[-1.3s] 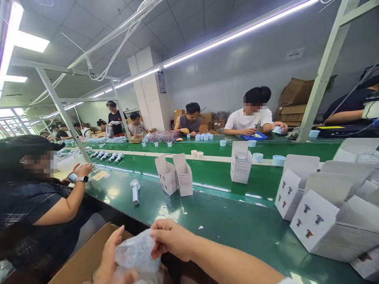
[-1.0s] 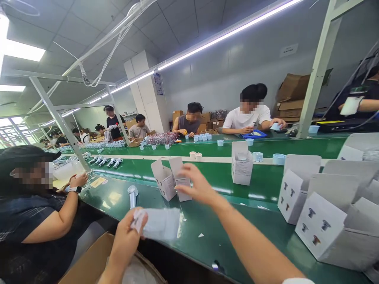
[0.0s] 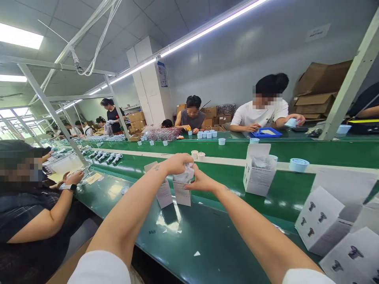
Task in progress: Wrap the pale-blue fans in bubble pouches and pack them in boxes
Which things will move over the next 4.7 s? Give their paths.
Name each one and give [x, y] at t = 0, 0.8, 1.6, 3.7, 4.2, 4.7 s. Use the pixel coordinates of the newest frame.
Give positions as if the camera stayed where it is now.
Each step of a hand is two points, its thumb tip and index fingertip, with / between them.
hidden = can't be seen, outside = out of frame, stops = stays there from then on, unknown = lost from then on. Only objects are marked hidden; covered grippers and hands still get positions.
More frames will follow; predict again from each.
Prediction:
bubble-wrapped pale-blue fan: [184, 174] [187, 167] [181, 168] hidden hidden hidden
white product box: [183, 192] [182, 192] [181, 192] hidden hidden [136, 226]
pale-blue handheld fan: [124, 191] [124, 191] [124, 191] outside outside outside
left hand: [183, 168]/[190, 169] [175, 181]/[174, 179] [182, 174]/[183, 171] outside outside outside
right hand: [184, 188]/[182, 168] [185, 174]/[186, 170] [183, 191]/[181, 172] outside unknown

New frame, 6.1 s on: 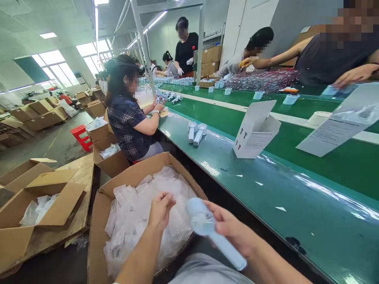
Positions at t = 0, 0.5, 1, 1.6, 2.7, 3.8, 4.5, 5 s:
pale-blue handheld fan: [213, 230] [205, 232] [211, 235] [215, 237] [213, 240] [248, 142] [273, 103] [278, 114]
clear bubble pouch: [176, 204] [177, 212] [186, 216] [196, 191] [203, 220] [248, 142] [273, 103] [278, 114]
left hand: [176, 195]/[174, 198] [174, 193]/[175, 198] [196, 200]/[194, 207] [192, 218]/[201, 215] [197, 226]/[200, 231] [256, 155]/[246, 117] [261, 96]/[263, 95] [274, 114]/[272, 109]
right hand: [217, 224]/[199, 204] [200, 227]/[197, 222] [213, 240]/[197, 215] [204, 230]/[202, 209] [206, 216]/[209, 230] [262, 129]/[255, 129] [259, 134]/[261, 116] [255, 133]/[265, 117]

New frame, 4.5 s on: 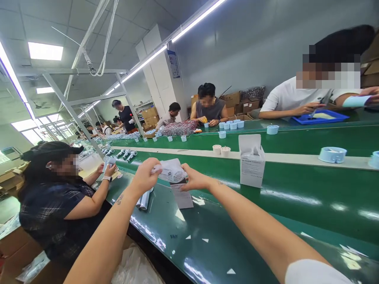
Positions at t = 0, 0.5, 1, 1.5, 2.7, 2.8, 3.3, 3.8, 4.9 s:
white product box: [182, 194] [182, 196] [186, 165] [192, 161] [186, 186] stops
pale-blue handheld fan: [170, 170] [183, 172] [187, 157] [192, 153] hidden hidden hidden hidden hidden
clear bubble pouch: [170, 170] [183, 172] [187, 157] [192, 153] hidden hidden hidden hidden hidden
pale-blue handheld fan: [145, 200] [145, 200] [145, 200] [147, 192] outside outside outside outside hidden
left hand: [161, 168]/[162, 166] [181, 173]/[179, 168] [142, 190]/[143, 194] [149, 199]/[148, 207] outside outside outside outside outside
right hand: [181, 190]/[178, 172] [179, 189]/[181, 172] [185, 171]/[190, 152] [191, 163]/[197, 145] outside outside outside outside outside

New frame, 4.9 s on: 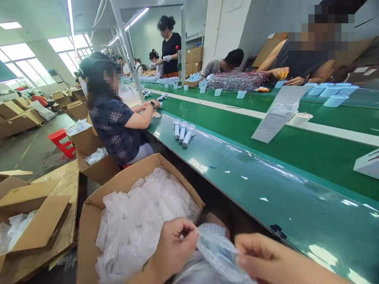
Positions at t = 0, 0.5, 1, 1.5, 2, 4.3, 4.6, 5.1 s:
pale-blue handheld fan: [219, 254] [257, 239] [293, 225] [329, 211] stops
clear bubble pouch: [217, 252] [253, 239] [290, 225] [329, 211] stops
pale-blue handheld fan: [188, 135] [189, 133] [203, 147] [210, 205] [199, 226] hidden [275, 183] [275, 183]
clear bubble pouch: hidden hidden hidden [177, 208] [178, 202] hidden [274, 185] [274, 185]
pale-blue handheld fan: [182, 131] [182, 131] [182, 131] [182, 131] [182, 131] [185, 132] [205, 152] [209, 207]
left hand: [195, 230]/[198, 238] [196, 140]/[194, 143] [196, 149]/[199, 157] [186, 214]/[181, 207] [179, 198]/[181, 203] [189, 136]/[188, 140] [201, 160]/[200, 169] [180, 229]/[177, 230]

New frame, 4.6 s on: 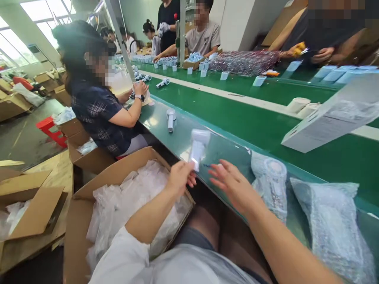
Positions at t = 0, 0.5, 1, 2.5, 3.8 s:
pale-blue handheld fan: [198, 148] [198, 210] [187, 232] [221, 188] [255, 174]
clear bubble pouch: hidden [164, 217] [159, 226] [220, 187] [255, 174]
pale-blue handheld fan: [171, 120] [171, 120] [171, 120] [171, 120] [202, 220]
left hand: [192, 159]/[192, 168] [170, 225]/[167, 225] [165, 213]/[163, 219] [216, 147]/[209, 156] [168, 205]/[167, 206]
right hand: [216, 166]/[218, 161] [193, 211]/[193, 203] [182, 234]/[175, 219] [223, 178]/[219, 173] [190, 209]/[191, 213]

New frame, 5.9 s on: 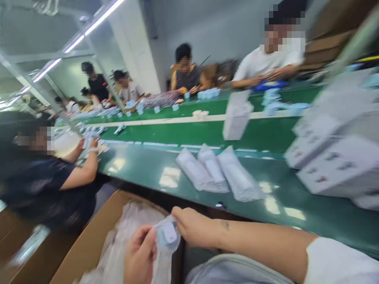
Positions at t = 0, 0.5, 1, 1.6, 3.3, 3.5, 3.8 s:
pale-blue handheld fan: [239, 175] [239, 175] [239, 175] [239, 175] [236, 171] [239, 166] [309, 127]
clear bubble pouch: [239, 175] [239, 175] [239, 175] [239, 175] [236, 171] [239, 166] [309, 127]
pale-blue handheld fan: [166, 237] [274, 218] outside outside [270, 107] [270, 107] hidden
clear bubble pouch: [165, 245] [252, 212] outside [352, 152] [270, 107] [270, 107] hidden
white product box: [308, 148] [308, 148] [304, 164] [297, 176] [286, 110] stops
white product box: [335, 170] [335, 170] [335, 170] [335, 170] [335, 170] outside [338, 186]
left hand: [154, 228]/[155, 232] [246, 186]/[231, 177] outside [342, 126]/[360, 133] [243, 186]/[268, 192] [246, 181]/[262, 185] [299, 111]/[294, 109]
right hand: [172, 227]/[170, 222] [312, 192]/[284, 176] [347, 167]/[346, 167] [353, 182]/[340, 137] unknown

